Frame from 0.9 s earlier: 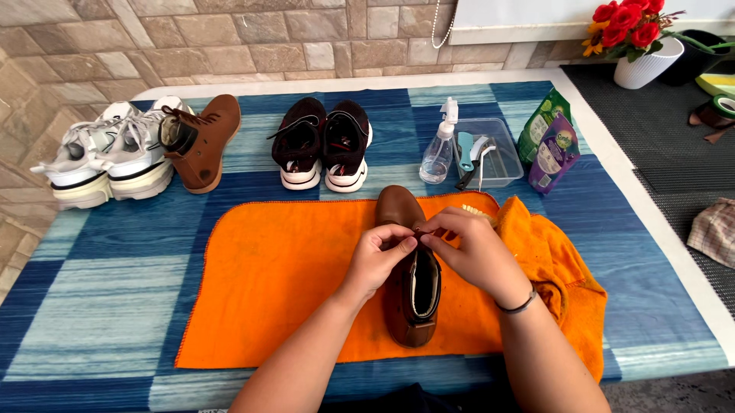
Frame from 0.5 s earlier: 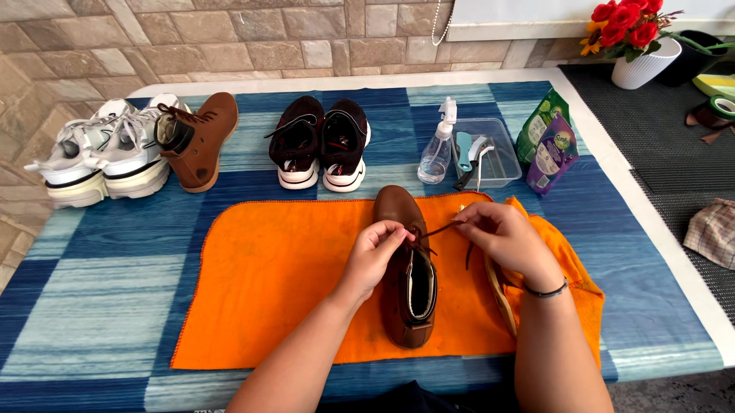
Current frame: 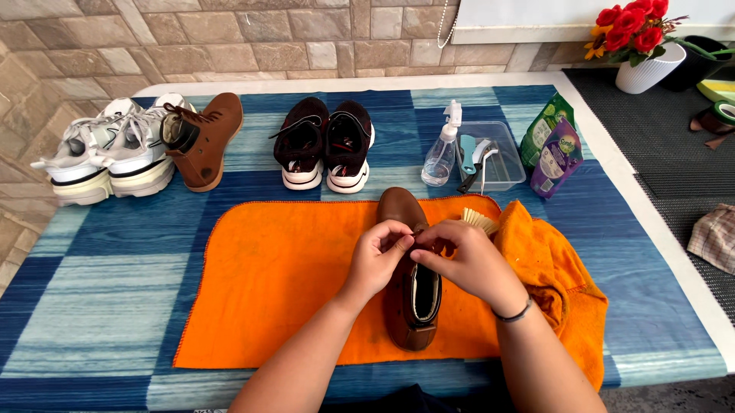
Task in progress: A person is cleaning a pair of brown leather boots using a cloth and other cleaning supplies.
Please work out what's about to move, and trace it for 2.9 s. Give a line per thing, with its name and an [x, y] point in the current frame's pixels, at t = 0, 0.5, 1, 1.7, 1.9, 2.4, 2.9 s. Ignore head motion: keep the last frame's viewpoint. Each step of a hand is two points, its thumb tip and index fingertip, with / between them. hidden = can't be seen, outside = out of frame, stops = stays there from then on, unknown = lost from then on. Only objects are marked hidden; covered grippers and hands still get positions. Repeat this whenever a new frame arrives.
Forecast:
dark brown boot lace: [415, 237] [422, 240] [422, 239] [441, 244] [434, 248] [422, 246] [424, 247]
left hand: [413, 233]/[414, 230] [416, 237]/[415, 240] [411, 234]/[412, 239] [408, 234]/[405, 227] [413, 236]/[416, 233] [419, 251]/[419, 251] [405, 239]/[409, 250]
right hand: [421, 253]/[417, 246] [432, 240]/[430, 253] [434, 242]/[441, 256] [491, 217]/[490, 219] [476, 217]/[483, 202] [427, 255]/[427, 256] [433, 252]/[439, 266]

